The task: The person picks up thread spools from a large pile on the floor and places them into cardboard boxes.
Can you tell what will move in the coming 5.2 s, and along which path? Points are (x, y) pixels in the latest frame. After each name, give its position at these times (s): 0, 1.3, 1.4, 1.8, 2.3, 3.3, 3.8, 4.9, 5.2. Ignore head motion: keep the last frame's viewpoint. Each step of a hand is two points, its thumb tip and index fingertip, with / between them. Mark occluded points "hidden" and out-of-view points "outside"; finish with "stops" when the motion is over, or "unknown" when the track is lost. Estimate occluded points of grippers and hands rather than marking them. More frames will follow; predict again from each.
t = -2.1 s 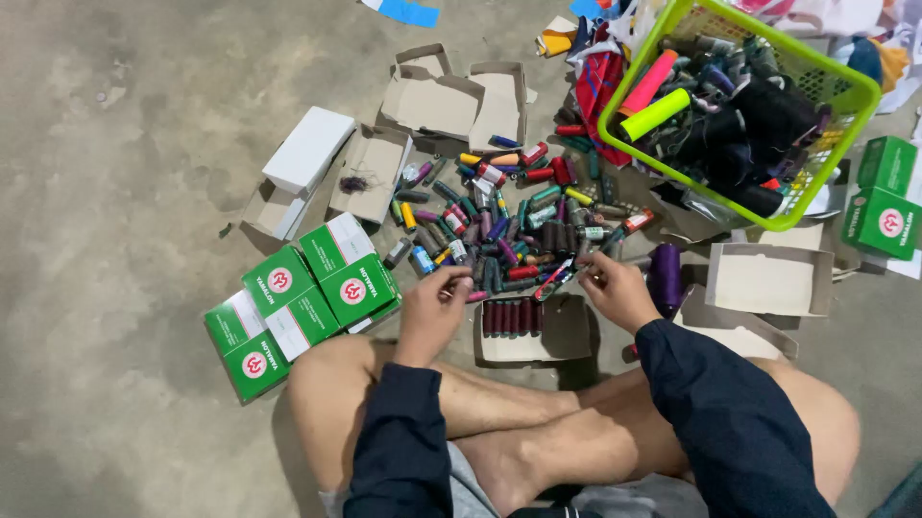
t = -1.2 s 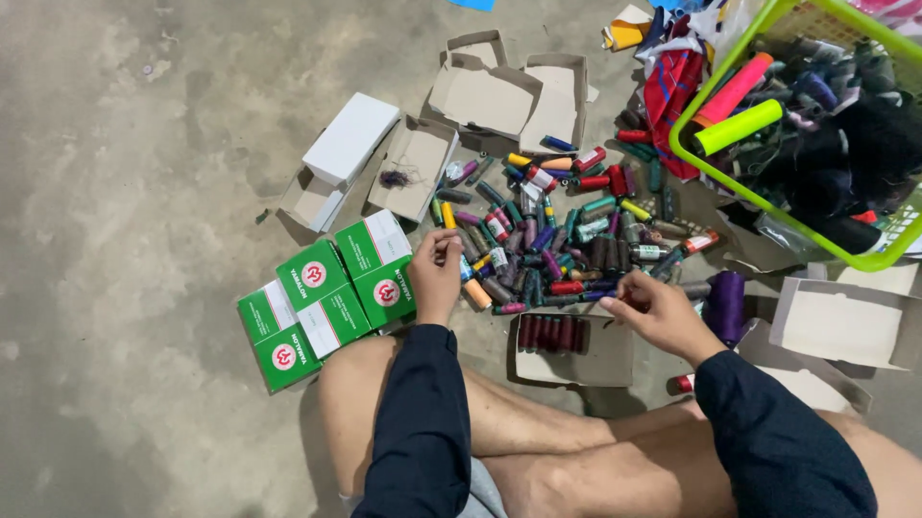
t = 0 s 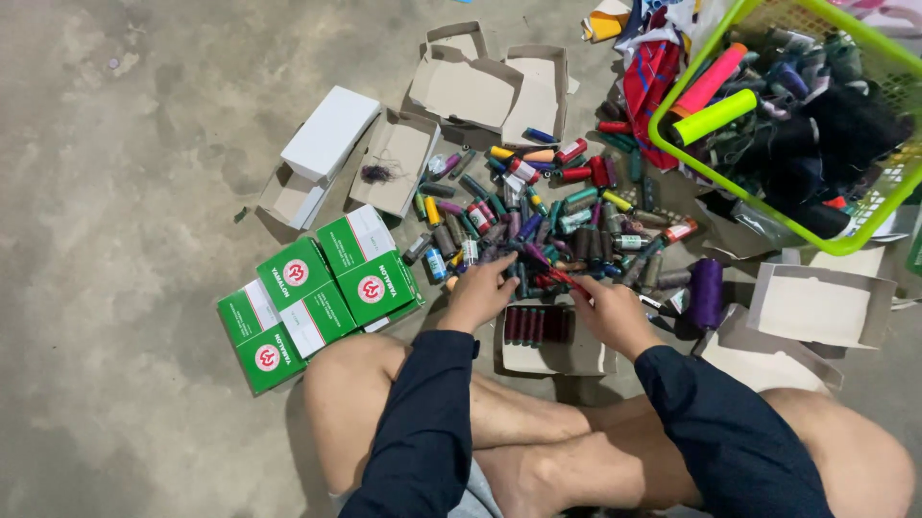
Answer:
red-handled thread snips: (565, 279) (646, 247) (656, 251) (636, 290) (620, 299) (595, 312) (598, 305) (606, 303) (606, 303)
left hand: (515, 284)/(517, 260) (520, 242)/(517, 215) (525, 273)/(523, 250) (513, 311)/(506, 308) (512, 303)/(511, 298) (526, 293)/(524, 286) (533, 296)/(538, 282) (531, 282)/(532, 280) (537, 282)/(536, 284)
right hand: (578, 295)/(573, 284) (635, 266)/(635, 248) (641, 266)/(642, 246) (633, 304)/(629, 296) (628, 301)/(622, 295) (609, 321)/(615, 315) (609, 317)/(614, 303) (621, 277)/(633, 272) (696, 253)/(710, 248)

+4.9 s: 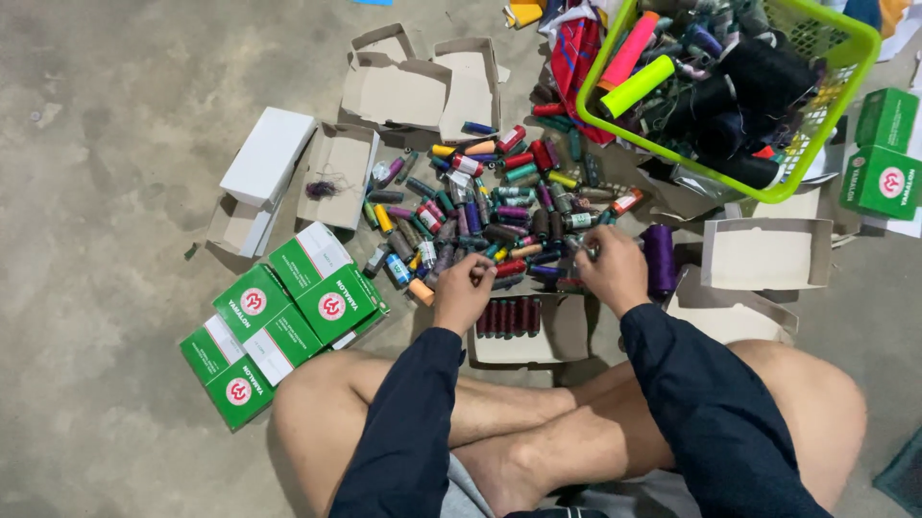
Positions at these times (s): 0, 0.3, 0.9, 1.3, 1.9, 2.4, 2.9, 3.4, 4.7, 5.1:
grey thread spool: hidden hidden hidden hidden hidden hidden hidden (534, 223) (538, 264) (636, 270)
small grey spool with white label: hidden hidden hidden hidden hidden hidden hidden hidden (383, 241) (400, 246)
left hand: (491, 272)/(492, 270) (497, 271)/(496, 273) (490, 264)/(494, 260) (501, 272)/(504, 263) (367, 235)/(367, 232) (365, 224)/(365, 220) (359, 219)/(361, 216) (349, 220)/(350, 218) (379, 240)/(368, 219) (396, 244)/(390, 233)
right hand: (579, 253)/(590, 246) (648, 218)/(659, 211) (569, 244)/(563, 225) (570, 239)/(562, 226) (516, 257)/(508, 246) (471, 212)/(467, 206) (489, 224)/(484, 219) (523, 227)/(529, 199) (519, 261)/(518, 245) (614, 274)/(650, 248)

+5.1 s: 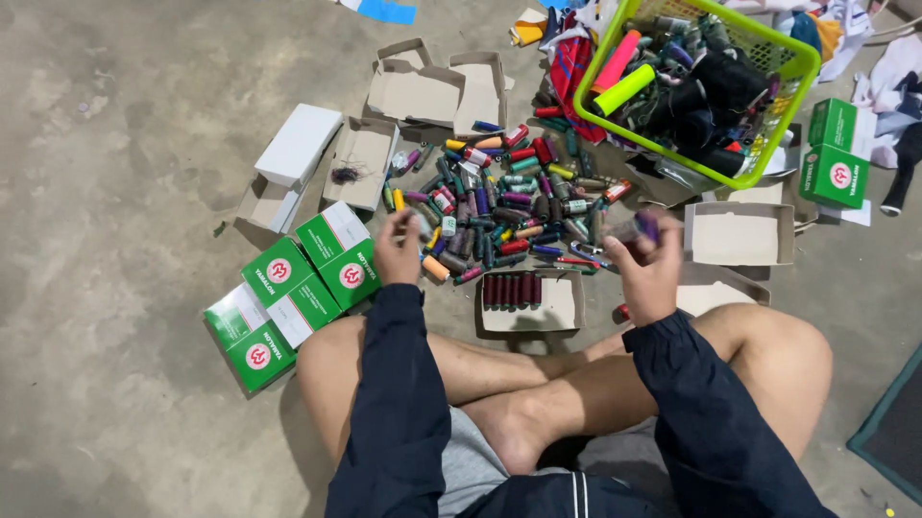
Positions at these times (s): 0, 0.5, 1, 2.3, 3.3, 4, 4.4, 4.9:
grey thread spool: (628, 235) (572, 273) (602, 243) (559, 260) (534, 284) (535, 282) (543, 266) (572, 245)
small grey spool with white label: (418, 224) (507, 293) (501, 286) (483, 266) hidden hidden hidden (465, 308)
left hand: (414, 222)/(409, 213) (511, 288)/(507, 276) (510, 286)/(510, 273) (492, 261)/(491, 253) (524, 269)/(523, 265) (519, 270)/(522, 269) (509, 260)/(512, 261) (447, 243)/(442, 240)
right hand: (610, 238)/(640, 215) (556, 286)/(577, 263) (609, 251)/(603, 225) (560, 271)/(563, 238) (541, 295)/(543, 269) (542, 290)/(546, 271) (551, 281)/(561, 264) (573, 262)/(592, 246)

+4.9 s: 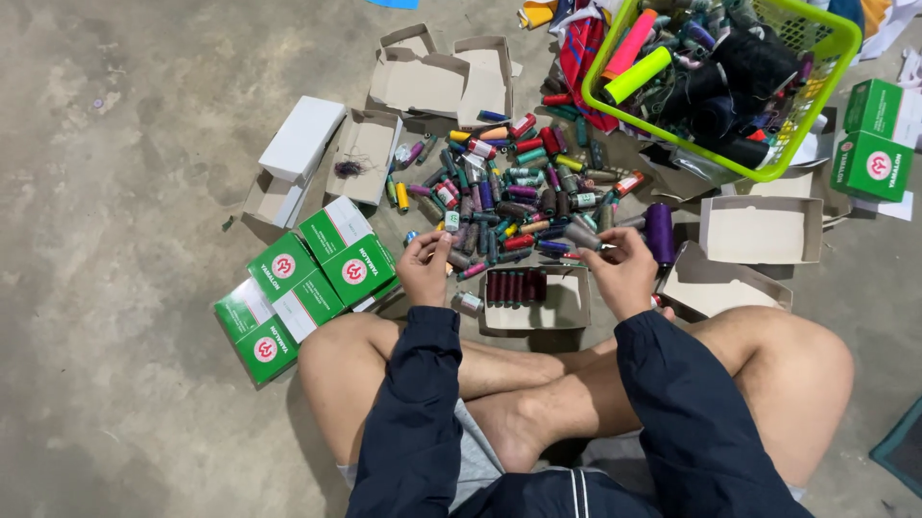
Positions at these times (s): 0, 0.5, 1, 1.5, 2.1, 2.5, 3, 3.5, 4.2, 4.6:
red-handled thread snips: (566, 256) (566, 256) (566, 256) (566, 256) (566, 256) (566, 256) (566, 256) (566, 256) (560, 267) (526, 262)
grey thread spool: (581, 237) (657, 210) (703, 200) (544, 273) (549, 255) (536, 262) (476, 246) (482, 247) (498, 248) (492, 253)
left hand: (450, 235)/(445, 232) (463, 266)/(466, 257) (456, 255)/(458, 251) (542, 289)/(547, 243) (529, 272)/(538, 263) (538, 269)/(538, 282) (473, 244)/(468, 273) (476, 244)/(463, 276) (492, 250)/(480, 275) (480, 250)/(490, 264)
right hand: (581, 255)/(602, 239) (646, 222)/(672, 225) (691, 209)/(714, 219) (549, 289)/(564, 266) (556, 267)/(559, 253) (539, 278)/(546, 258) (554, 286)/(567, 266) (588, 258)/(585, 254) (592, 273)/(587, 253) (580, 271)/(572, 243)

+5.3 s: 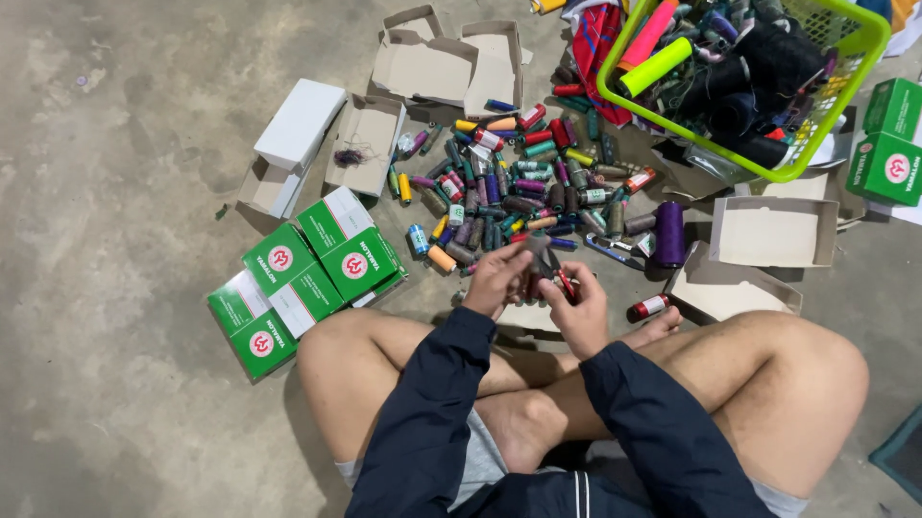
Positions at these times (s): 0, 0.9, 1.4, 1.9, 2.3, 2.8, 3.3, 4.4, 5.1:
red-handled thread snips: (562, 279) (580, 257) (574, 261) (533, 273) (539, 273) (540, 278) (542, 278) (554, 274) (572, 272)
grey thread spool: (539, 253) (542, 254) (520, 240) (517, 239) (511, 241) (507, 255) (515, 257) (532, 257) (534, 254)
left hand: (529, 253)/(538, 239) (531, 255)/(534, 268) (504, 233)/(515, 257) (502, 235)/(524, 241) (498, 233)/(533, 235) (490, 252)/(539, 241) (495, 254)/(540, 239) (521, 254)/(514, 269) (521, 251)/(510, 279)
right hand: (544, 279)/(552, 268) (557, 264)/(563, 262) (564, 256)/(564, 266) (531, 276)/(532, 290) (536, 284)/(542, 285) (533, 291)/(538, 251) (534, 289)/(540, 249) (549, 282)/(554, 245) (558, 273)/(566, 239)

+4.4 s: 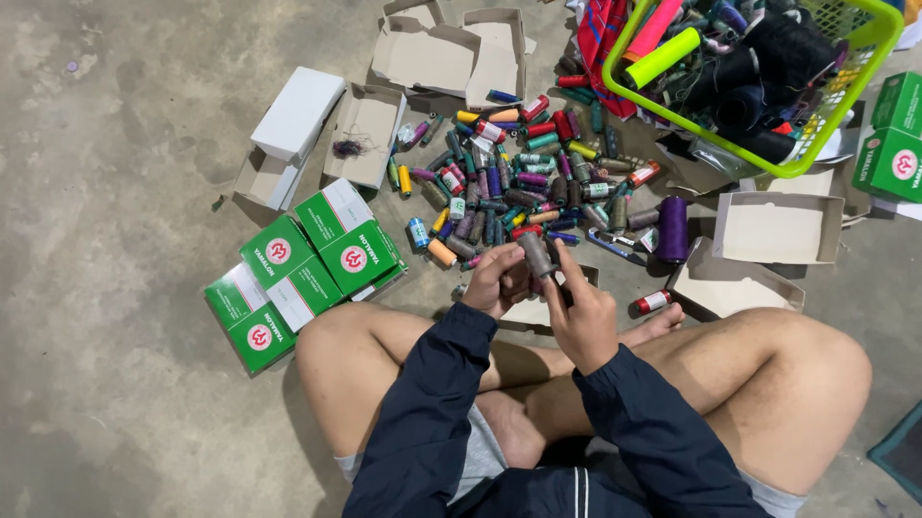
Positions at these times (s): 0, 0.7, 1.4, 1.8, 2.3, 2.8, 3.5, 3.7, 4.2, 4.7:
red-handled thread snips: (559, 276) (576, 273) (590, 250) (580, 258) (569, 257) (546, 271) (562, 279) (560, 278) (554, 268) (561, 275)
grey thread spool: (534, 255) (536, 251) (564, 253) (544, 263) (520, 243) (519, 240) (533, 253) (533, 257) (525, 264) (535, 265)
left hand: (523, 252)/(516, 267) (523, 249)/(512, 277) (553, 271)/(559, 272) (546, 252)/(531, 295) (502, 237)/(538, 250) (502, 233)/(537, 248) (525, 255)/(513, 287) (522, 256)/(511, 288) (530, 250)/(515, 282) (535, 254)/(525, 293)
right hand: (551, 280)/(557, 243) (561, 272)/(569, 238) (571, 253)/(569, 270) (557, 264)/(563, 266) (575, 267)/(565, 255) (554, 285)/(547, 255) (564, 278)/(551, 254) (565, 280)/(550, 257) (560, 277)/(550, 250) (552, 284)/(555, 251)

